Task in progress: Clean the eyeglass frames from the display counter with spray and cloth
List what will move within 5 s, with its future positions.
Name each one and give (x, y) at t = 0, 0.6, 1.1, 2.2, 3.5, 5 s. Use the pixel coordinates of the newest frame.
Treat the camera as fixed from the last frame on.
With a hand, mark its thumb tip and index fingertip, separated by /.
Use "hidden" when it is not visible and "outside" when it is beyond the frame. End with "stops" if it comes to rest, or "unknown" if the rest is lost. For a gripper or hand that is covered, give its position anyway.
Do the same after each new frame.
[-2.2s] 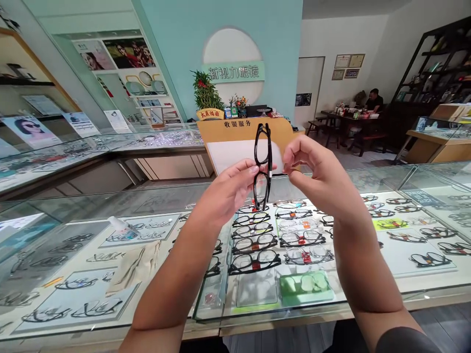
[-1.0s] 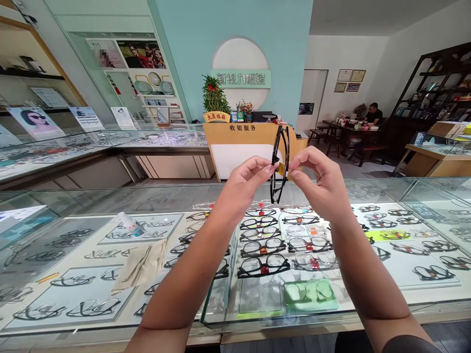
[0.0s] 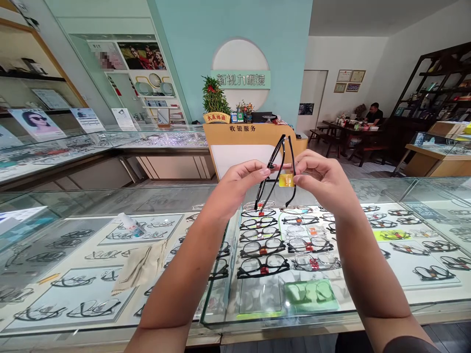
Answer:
black eyeglasses with yellow tag: (274, 171) (271, 169) (267, 177) (261, 167) (257, 163) (256, 169)
left hand: (273, 169)/(270, 178) (269, 163)/(272, 169) (271, 173)/(270, 181) (262, 161)/(261, 171) (257, 156)/(255, 167) (261, 164)/(259, 173)
right hand: (291, 178)/(297, 183) (270, 187)/(287, 177) (354, 151)/(301, 173) (306, 162)/(302, 161) (305, 239)/(294, 210) (253, 229)/(276, 211)

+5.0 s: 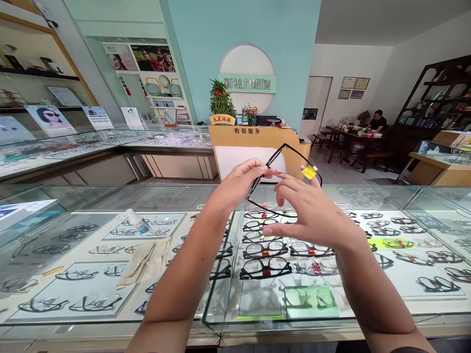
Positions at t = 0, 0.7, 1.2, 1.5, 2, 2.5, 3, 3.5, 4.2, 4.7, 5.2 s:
black eyeglasses with yellow tag: (265, 171) (281, 171) (284, 176) (275, 189) outside outside outside outside (260, 244) (281, 217) (283, 221)
small spray bottle: (138, 222) (138, 222) (138, 222) (138, 222) (138, 222) (138, 222) (138, 222) (138, 222) (136, 222) (208, 191) (247, 218)
left hand: (270, 166)/(267, 175) (282, 172)/(277, 178) (280, 173)/(276, 167) (277, 182)/(265, 173) outside/(204, 345) outside outside outside (141, 215)/(134, 214) (218, 189)/(214, 189) (237, 202)/(251, 226)
right hand: (261, 229)/(283, 213) (269, 188)/(273, 184) (275, 187)/(272, 188) (266, 212)/(266, 207) outside outside outside outside (251, 267)/(262, 264) (274, 225)/(281, 231) (276, 229)/(285, 236)

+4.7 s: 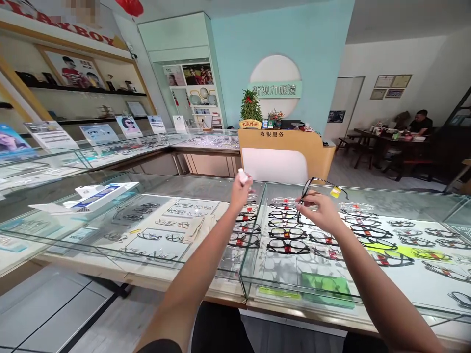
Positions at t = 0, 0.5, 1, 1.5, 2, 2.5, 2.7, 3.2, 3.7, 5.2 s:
black eyeglasses with yellow tag: (302, 200) (303, 205) (296, 209) (293, 210) (292, 210) (302, 198) (303, 198) (307, 197) stops
small spray bottle: (244, 179) (274, 201) (274, 204) (277, 206) (279, 207) (287, 211) (284, 213) (215, 186) (202, 199) hidden
beige cleaning cloth: (199, 229) (199, 229) (199, 229) (199, 229) (199, 229) (199, 229) (199, 229) (199, 229) (199, 229) (228, 198)
left hand: (254, 177)/(250, 177) (269, 185)/(277, 205) (269, 185)/(277, 210) (282, 196)/(281, 214) (282, 197)/(282, 213) (295, 207)/(284, 222) (291, 202)/(285, 218) (222, 188)/(222, 184) (210, 200)/(205, 199) (225, 184)/(224, 186)
right hand: (296, 205)/(301, 211) (297, 211)/(304, 217) (294, 211)/(290, 219) (293, 212)/(285, 218) (292, 214)/(282, 218) (303, 200)/(290, 201) (303, 200)/(291, 200) (308, 197)/(295, 198) (306, 199)/(294, 200) (309, 199)/(296, 201)

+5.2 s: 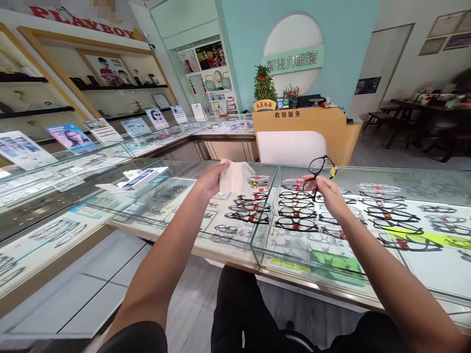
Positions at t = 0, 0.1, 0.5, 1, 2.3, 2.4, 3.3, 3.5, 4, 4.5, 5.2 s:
black eyeglasses with yellow tag: (314, 177) (314, 177) (323, 169) (317, 171) (311, 173) (310, 173) (308, 176) (307, 176) (310, 175) (310, 176) (314, 172)
beige cleaning cloth: (236, 177) (249, 176) (302, 181) (301, 182) (303, 190) (303, 190) (301, 195) (301, 195) (305, 194) (305, 190) (301, 185)
left hand: (232, 164)/(231, 165) (246, 161)/(244, 163) (302, 170)/(299, 173) (304, 176)/(297, 181) (310, 186)/(312, 185) (311, 187)/(312, 182) (314, 189)/(309, 190) (314, 187)/(305, 194) (308, 182)/(303, 197) (314, 188)/(312, 181) (297, 173)/(301, 185)
right hand: (315, 176)/(303, 180) (316, 176)/(303, 180) (324, 169)/(311, 174) (319, 171)/(306, 175) (312, 175)/(298, 178) (311, 175)/(299, 178) (307, 178)/(298, 182) (307, 177)/(299, 182) (311, 175)/(302, 177) (310, 176)/(301, 178) (317, 171)/(311, 173)

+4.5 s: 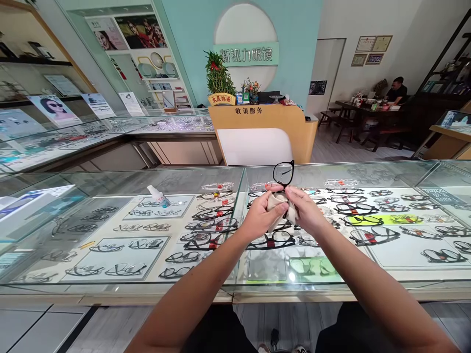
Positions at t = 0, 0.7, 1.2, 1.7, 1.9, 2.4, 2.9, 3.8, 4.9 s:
black eyeglasses with yellow tag: (284, 187) (288, 182) (282, 192) (280, 202) (279, 203) (280, 202) (276, 202) (274, 202) (270, 204)
beige cleaning cloth: (280, 207) (274, 201) (267, 198) (265, 200) (265, 200) (265, 199) (265, 197) (268, 197) (266, 194)
left hand: (290, 204)/(286, 192) (268, 185)/(273, 196) (264, 182)/(272, 190) (272, 193)/(270, 199) (275, 199)/(275, 196) (277, 201)/(273, 194) (280, 195)/(272, 194) (273, 199)/(273, 192) (276, 191)/(269, 188)
right hand: (284, 189)/(273, 190) (292, 182)/(284, 184) (284, 192)/(277, 196) (282, 197)/(279, 208) (282, 198)/(280, 208) (280, 198)/(278, 208) (275, 202)/(270, 212) (275, 200)/(273, 210) (271, 201)/(265, 212)

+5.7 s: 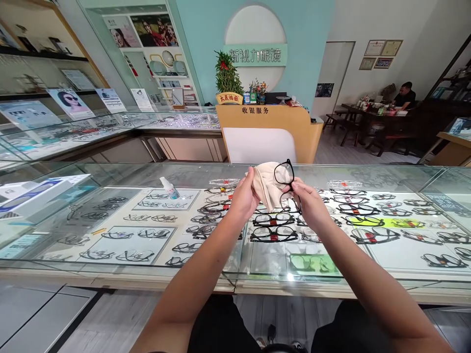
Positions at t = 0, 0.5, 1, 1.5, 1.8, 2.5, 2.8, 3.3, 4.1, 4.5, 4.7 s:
black eyeglasses with yellow tag: (288, 187) (302, 177) (298, 196) (299, 196) (301, 132) (298, 121) (301, 120) (301, 122) (305, 124) stops
beige cleaning cloth: (269, 184) (268, 190) (268, 193) (264, 194) (244, 143) (246, 135) (251, 137) (254, 141) (260, 143) stops
left hand: (255, 164)/(264, 170) (258, 166)/(264, 174) (292, 203)/(276, 170) (291, 205)/(277, 176) (284, 146)/(260, 117) (286, 137)/(258, 112) (283, 135)/(266, 111) (286, 134)/(268, 107) (290, 137)/(272, 117) (289, 138)/(273, 115) (290, 139)/(273, 114)
right hand: (291, 182)/(284, 191) (305, 173)/(298, 181) (297, 190)/(297, 202) (310, 178)/(299, 200) (360, 137)/(334, 127) (318, 142)/(333, 114) (322, 135)/(338, 118) (322, 134)/(333, 120) (324, 136)/(333, 120) (322, 136)/(329, 123) (320, 139)/(325, 127)

